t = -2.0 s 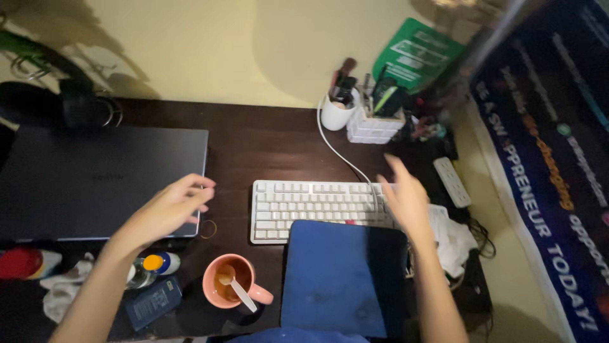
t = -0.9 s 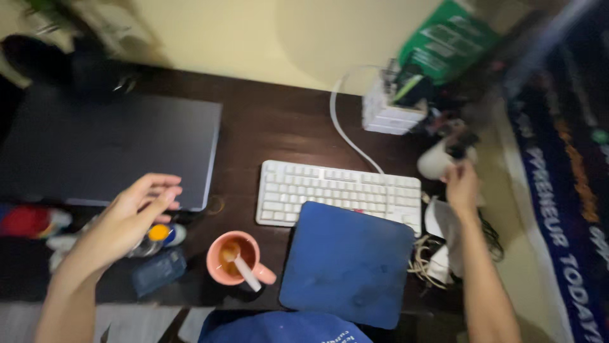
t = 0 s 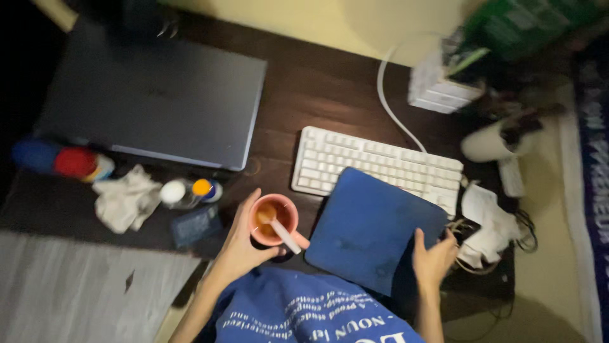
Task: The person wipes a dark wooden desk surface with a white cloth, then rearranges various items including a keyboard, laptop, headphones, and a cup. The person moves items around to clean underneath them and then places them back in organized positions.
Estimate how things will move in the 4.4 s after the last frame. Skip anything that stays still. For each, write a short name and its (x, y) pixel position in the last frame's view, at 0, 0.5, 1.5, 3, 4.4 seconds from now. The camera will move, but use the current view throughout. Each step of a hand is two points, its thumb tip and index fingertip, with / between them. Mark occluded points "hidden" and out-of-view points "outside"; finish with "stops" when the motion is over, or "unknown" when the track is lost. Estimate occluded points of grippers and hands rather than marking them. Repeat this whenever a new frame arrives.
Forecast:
pink mug with spoon: (273, 220) (311, 204) (491, 113) (471, 113) (471, 113)
blue mouse pad: (376, 232) (404, 246) (519, 236) (515, 192) (515, 192)
clear bottle with white cap: (177, 194) (177, 194) (177, 194) (177, 194) (437, 240)
small bottle with orange cap: (206, 190) (206, 190) (206, 190) (206, 190) (466, 244)
left hand: (280, 249)/(255, 192) (333, 229)/(316, 172) (505, 138)/(503, 92) (56, 191)/(35, 166) (419, 255)/(433, 219)
right hand: (418, 232)/(449, 231) (474, 258)/(478, 252) (560, 291)/(560, 295) (235, 166)/(235, 142) (471, 238)/(489, 230)

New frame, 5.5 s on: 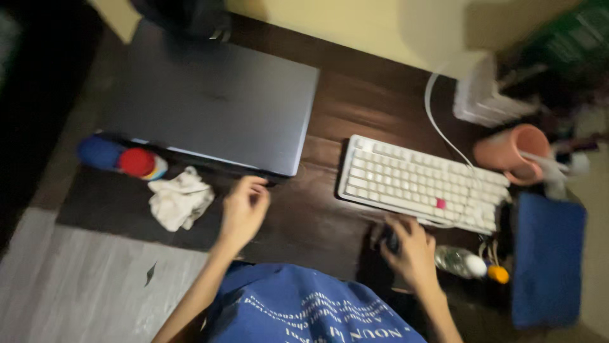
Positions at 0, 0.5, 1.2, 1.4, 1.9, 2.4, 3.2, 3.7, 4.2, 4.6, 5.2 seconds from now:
small dark blue box: (389, 240) (380, 253) (380, 253) (380, 253) (380, 253) (380, 253) (380, 253) (380, 253) hidden hidden hidden
white keyboard: (422, 185) (417, 189) (391, 197) (377, 199) stops
white cable: (449, 143) (449, 143) (441, 137) (440, 139) (417, 170) stops
gray Huawei laptop: (214, 98) (214, 98) (214, 98) (214, 98) (199, 89) (217, 87) (328, 110) (352, 105) (351, 108) (351, 114) (334, 117)
small jar with red lid: (143, 164) (143, 164) (143, 164) (143, 164) (143, 164) (143, 164) (143, 164) (116, 142) (206, 83) (242, 22) (240, 0)
left hand: (269, 194)/(266, 183) (348, 161)/(345, 159) (311, 196)/(308, 194) (288, 186)/(285, 181) (207, 173)/(202, 166) (181, 167)/(176, 158) (222, 112)/(207, 93) (128, 138)/(79, 129) (211, 83)/(187, 67) (258, 35)/(223, 9) (242, 116)/(236, 119)
right hand: (386, 248)/(390, 219) (496, 192)/(496, 195) (433, 175)/(440, 171) (371, 136)/(373, 134) (276, 94)/(285, 104) (294, 87)/(302, 98) (400, 98)/(401, 103) (411, 104)/(433, 109) (412, 102)/(428, 111) (416, 107)/(426, 118) (404, 88)/(414, 91)

